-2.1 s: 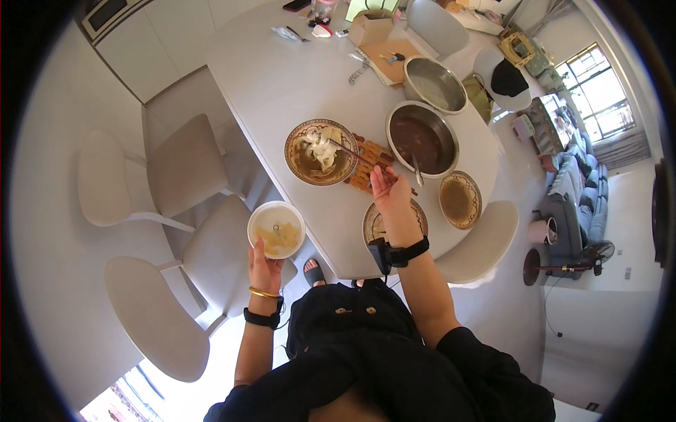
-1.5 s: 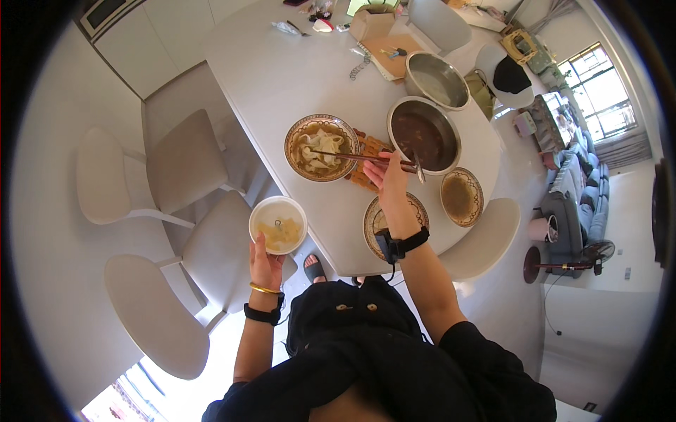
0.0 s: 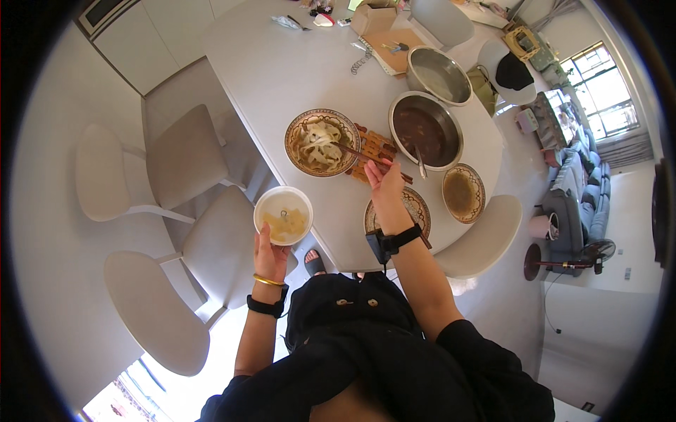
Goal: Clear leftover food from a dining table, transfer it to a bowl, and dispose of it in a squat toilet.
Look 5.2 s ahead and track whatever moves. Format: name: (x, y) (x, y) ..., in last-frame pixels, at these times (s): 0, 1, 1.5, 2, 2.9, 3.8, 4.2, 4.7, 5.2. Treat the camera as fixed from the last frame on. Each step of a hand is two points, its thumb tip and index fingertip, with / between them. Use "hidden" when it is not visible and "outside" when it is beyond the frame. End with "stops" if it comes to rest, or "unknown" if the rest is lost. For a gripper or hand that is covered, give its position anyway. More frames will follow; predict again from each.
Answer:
small white bowl: (283, 215) (295, 189) (297, 187) (300, 188) (306, 182) (305, 176) (309, 181) (311, 188) (298, 196)
pair of brown chopsticks: (372, 160) (396, 120) (411, 98) (427, 79) (424, 80) (389, 175) (380, 201) (369, 208) (431, 206)
left hand: (266, 224)/(272, 214) (280, 190)/(279, 192) (283, 185)/(282, 188) (285, 186)/(285, 190) (291, 178)/(288, 183) (277, 188)/(289, 172) (282, 190)/(293, 175) (287, 193)/(294, 184) (277, 204)/(287, 191)
right hand: (399, 161)/(384, 160) (447, 135)/(429, 131) (470, 115)/(449, 110) (486, 101)/(464, 95) (498, 104)/(472, 99) (422, 158)/(402, 167) (392, 194)/(382, 199) (384, 200)/(374, 202) (471, 213)/(453, 207)

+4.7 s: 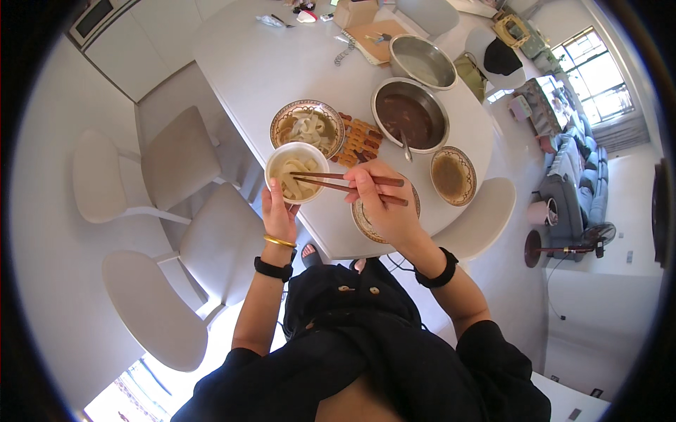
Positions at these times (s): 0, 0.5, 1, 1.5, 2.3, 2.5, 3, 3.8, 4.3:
small white bowl: (297, 173) (285, 182) (268, 225) (287, 320) (292, 350) (292, 348) (280, 298) (279, 293) (274, 295)
pair of brown chopsticks: (350, 184) (416, 180) (466, 176) (461, 172) hidden hidden hidden hidden hidden
left hand: (273, 180)/(282, 172) (265, 191)/(276, 180) (251, 239)/(259, 223) (277, 336)/(273, 318) (293, 351)/(287, 347) (294, 351)/(288, 348) (329, 381)/(320, 378) (322, 377)/(313, 375) (323, 378)/(315, 375)
right hand: (364, 174)/(355, 178) (456, 185)/(438, 180) (459, 197)/(459, 189) (454, 173)/(455, 170) (314, 347)/(317, 346) (310, 346)/(311, 344) (290, 301)/(291, 300) (287, 297)/(289, 298) (308, 323)/(310, 326)

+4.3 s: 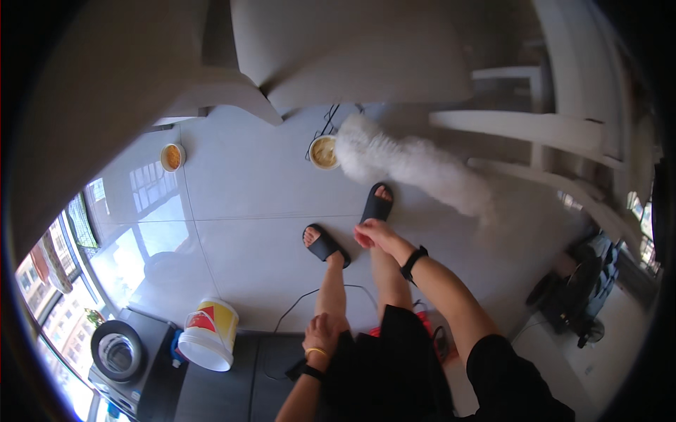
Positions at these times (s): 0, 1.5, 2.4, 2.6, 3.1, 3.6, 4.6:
pair of brown chopsticks: hidden (648, 185) (648, 185) (648, 185) (650, 177) (646, 130) hidden
left hand: (339, 325)/(328, 313) (348, 366)/(354, 358) (586, 316)/(580, 312) (574, 322)/(565, 322) (579, 312)/(573, 314) (553, 342)/(548, 339) (639, 298)/(639, 288)
right hand: (363, 223)/(363, 229) (572, 364)/(565, 360) (653, 227)/(649, 225) (647, 185)/(641, 190) (645, 171)/(639, 174) (642, 138)/(639, 133) unknown

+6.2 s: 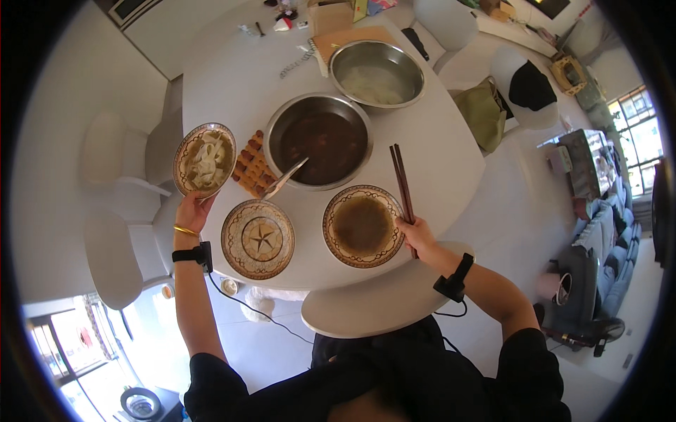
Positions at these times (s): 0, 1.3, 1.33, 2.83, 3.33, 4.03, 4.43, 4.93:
patterned ceramic bowl: (205, 160) (288, 300) (290, 301) (292, 235) (288, 246) (191, 337) (192, 356) (195, 353)
patterned ceramic bowl: (363, 226) (365, 275) (363, 277) (399, 69) (388, 56) (298, 236) (265, 222) (246, 252)
pair of brown chopsticks: (405, 200) (411, 262) (408, 264) (421, 26) (372, 31) (312, 185) (273, 190) (264, 245)
pair of brown chopsticks: (401, 200) (413, 229) (410, 232) (416, 28) (369, 35) (313, 180) (275, 186) (269, 232)
left hand: (200, 190)/(204, 179) (282, 321)/(288, 295) (284, 322)/(289, 296) (283, 286)/(284, 257) (283, 297)/(282, 267) (210, 363)/(200, 334) (217, 378)/(207, 351) (213, 370)/(210, 347)
right hand: (398, 217)/(400, 225) (419, 260)/(423, 268) (416, 262)/(420, 270) (431, 58)/(433, 65) (405, 48)/(408, 42) (331, 206)/(336, 209) (288, 207)/(292, 208) (274, 256)/(285, 252)

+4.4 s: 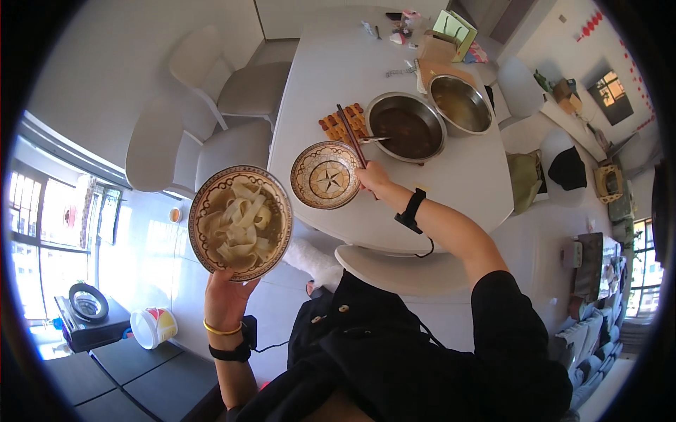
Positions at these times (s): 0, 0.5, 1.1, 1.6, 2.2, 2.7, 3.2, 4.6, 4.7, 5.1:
patterned ceramic bowl: (240, 223) (250, 217) (423, 153) (472, 106) (469, 94) (485, 106) (347, 149) (440, 96) (442, 95) (449, 99)
patterned ceramic bowl: (327, 175) (310, 183) stops
pair of brown chopsticks: (356, 148) (357, 165) (470, 160) (502, 122) (489, 82) (507, 128) (400, 139) (471, 154) (471, 148) (480, 126)
pair of brown chopsticks: (354, 149) (352, 168) (468, 161) (501, 122) (487, 82) (507, 129) (398, 141) (470, 156) (470, 149) (479, 126)
left hand: (234, 269)/(237, 241) (236, 259)/(246, 236) (395, 183)/(396, 160) (323, 222)/(330, 207) (300, 239)/(301, 225) (285, 248)/(288, 234) (257, 259)/(262, 244) (436, 92)/(409, 87) (436, 90)/(411, 85) (447, 88)/(423, 90)
right hand: (356, 170)/(357, 173) (347, 188)/(351, 193) (468, 164)/(458, 178) (497, 116)/(493, 125) (477, 103)/(493, 100) (503, 112)/(496, 120) (398, 147)/(393, 164) (490, 155)/(476, 174) (484, 153)/(473, 170) (486, 137)/(485, 148)

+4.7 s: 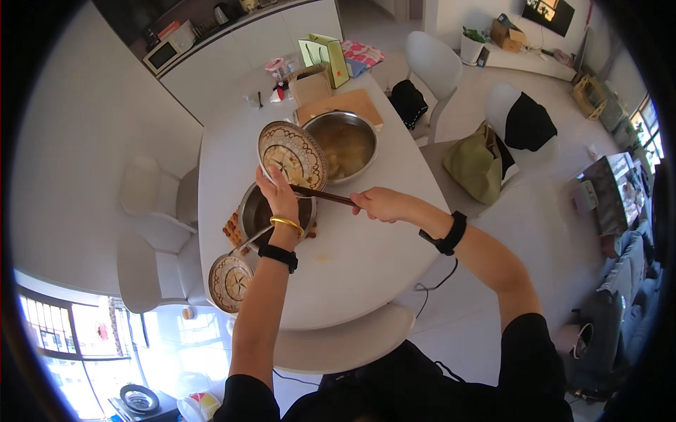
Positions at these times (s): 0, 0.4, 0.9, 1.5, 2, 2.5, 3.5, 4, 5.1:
patterned ceramic bowl: (292, 158) (313, 150) (305, 150) (170, 280) (233, 281) (227, 284) stops
pair of brown chopsticks: (338, 198) (365, 153) (364, 156) (352, 188) (263, 273) (259, 289) (284, 360) (288, 361) (265, 338)
pair of brown chopsticks: (338, 199) (365, 154) (363, 157) (352, 189) (263, 274) (258, 290) (284, 362) (288, 362) (265, 340)
left hand: (271, 166)/(261, 167) (297, 146)/(286, 156) (288, 149)/(279, 159) (160, 306)/(171, 293) (212, 292)/(228, 289) (218, 303)/(208, 302) (275, 345)/(290, 359) (278, 346)/(293, 359) (258, 323)/(276, 334)
right hand: (352, 196)/(356, 217) (375, 162)/(384, 172) (383, 166)/(391, 175) (370, 204)/(381, 207) (286, 288)/(290, 281) (283, 303)/(288, 295) (327, 255)/(329, 247) (330, 248)/(327, 244) (307, 335)/(298, 319)

